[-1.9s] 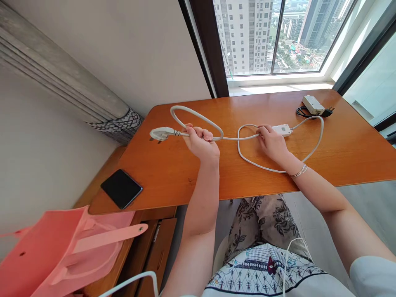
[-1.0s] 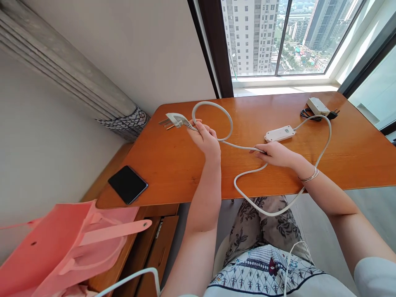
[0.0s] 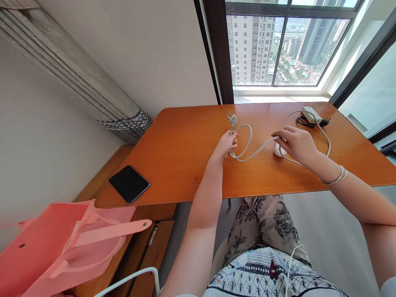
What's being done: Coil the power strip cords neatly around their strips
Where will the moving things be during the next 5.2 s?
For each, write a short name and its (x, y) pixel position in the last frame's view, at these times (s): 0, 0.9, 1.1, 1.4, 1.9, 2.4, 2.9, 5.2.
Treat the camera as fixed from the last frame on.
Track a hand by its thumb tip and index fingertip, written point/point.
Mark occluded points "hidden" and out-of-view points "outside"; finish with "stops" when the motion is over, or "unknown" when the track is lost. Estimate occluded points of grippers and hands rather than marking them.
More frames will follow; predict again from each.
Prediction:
white power strip with grey-white cord: (280, 148) (283, 142) (284, 142) (284, 142) (283, 143) (282, 143) stops
left hand: (236, 133)/(236, 136) (259, 139)/(256, 150) (263, 145)/(258, 153) (271, 155)/(259, 155) (269, 148)/(257, 154) (255, 137)/(253, 149) (254, 138)/(254, 144) unknown
right hand: (274, 137)/(271, 137) (253, 133)/(247, 130) (251, 131)/(247, 130) (253, 130)/(250, 133) (257, 128)/(252, 128) (253, 133)/(246, 124) (249, 135)/(245, 127) (240, 149)/(230, 140)

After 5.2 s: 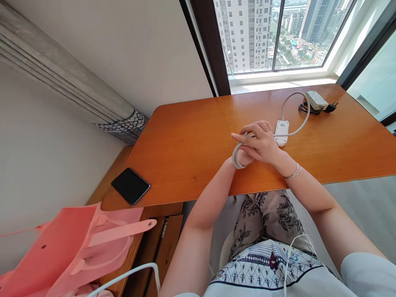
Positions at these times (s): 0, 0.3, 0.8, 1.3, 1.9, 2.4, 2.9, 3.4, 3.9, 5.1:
white power strip with grey-white cord: (282, 133) (283, 131) (283, 130) (257, 133) (284, 133) (284, 134) (283, 134) (284, 132) (283, 133) (301, 146)
right hand: (238, 145)/(227, 136) (243, 144)/(232, 139) (250, 127)/(244, 131) (256, 122)/(252, 125) (252, 127)/(248, 127) (248, 128)/(246, 125) (250, 128)/(246, 121) (251, 131)/(251, 124) (253, 134)/(248, 134) (265, 117)/(263, 116)

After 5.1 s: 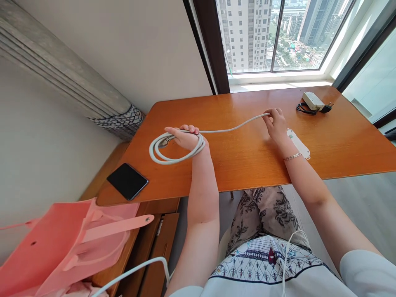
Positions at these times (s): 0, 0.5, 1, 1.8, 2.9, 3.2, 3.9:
white power strip with grey-white cord: (298, 144) (289, 145) (294, 144) (297, 151) (254, 135) (259, 137) (250, 139)
left hand: (160, 125)/(180, 130) (202, 110)/(207, 124) unknown
right hand: (264, 115)/(262, 115) (248, 150)/(243, 150) (255, 130)/(242, 122) (259, 118)/(253, 117) (253, 122)/(248, 118) (262, 111)/(257, 109) (244, 128)/(243, 120)

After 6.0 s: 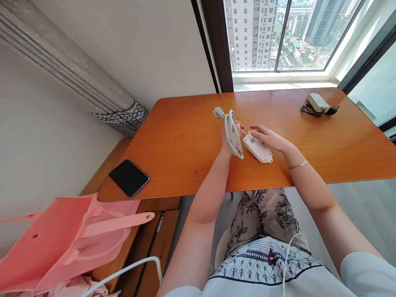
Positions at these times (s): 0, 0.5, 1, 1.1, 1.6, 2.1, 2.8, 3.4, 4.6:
white power strip with grey-white cord: (257, 148) (250, 148) (243, 152) (240, 152) (243, 154) (246, 152) (249, 132) (251, 131) (254, 131)
right hand: (248, 133)/(247, 130) (246, 149)/(239, 135) (239, 160)/(236, 136) (236, 164)/(232, 139) (245, 138)/(245, 139) (241, 143)/(247, 133) (259, 124)/(255, 119) (245, 136)/(250, 112) (250, 121)/(249, 130)

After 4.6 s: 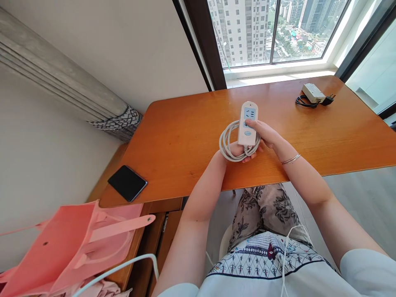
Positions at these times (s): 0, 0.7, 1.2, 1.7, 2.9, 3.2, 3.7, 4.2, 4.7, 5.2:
white power strip with grey-white cord: (247, 128) (254, 124) (252, 128) (251, 126) (242, 116) (241, 116) (240, 121) (244, 124) (251, 126) (250, 126)
left hand: (261, 144)/(263, 152) (229, 116)/(239, 128) (232, 118)/(234, 132) (230, 115)/(234, 122) unknown
right hand: (241, 118)/(242, 127) (248, 117)/(250, 123) (245, 125)/(246, 129) (245, 121)/(247, 125) (254, 109)/(260, 123) (251, 112)/(253, 122) (254, 126)/(254, 124) (259, 123)/(258, 118) (265, 125)/(266, 120) (254, 144)/(256, 138)

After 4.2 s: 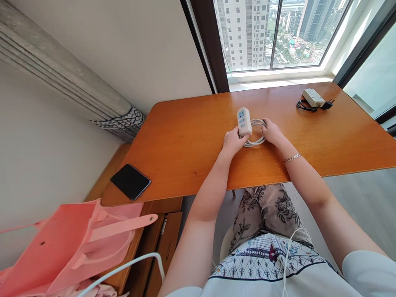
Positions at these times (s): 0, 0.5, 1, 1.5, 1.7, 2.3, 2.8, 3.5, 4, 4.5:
white power strip with grey-white cord: (247, 125) (253, 128) (252, 127) (256, 127) (278, 125) (334, 125) stops
left hand: (250, 135)/(245, 129) (257, 137)/(249, 124) (252, 132)/(246, 123) (250, 132)/(246, 123) (250, 132)/(246, 124) (253, 139)/(251, 132) (254, 141)/(252, 135) (249, 139)/(251, 133) (252, 141)/(252, 136) (252, 142)/(252, 137)
right hand: (261, 125)/(259, 120) (267, 127)/(267, 122) (256, 145)/(258, 139) (264, 145)/(267, 144) (284, 142)/(287, 142) (336, 146)/(340, 149) (335, 145)/(338, 135) (252, 140)/(249, 134) (253, 145)/(250, 140) (253, 145)/(250, 141)

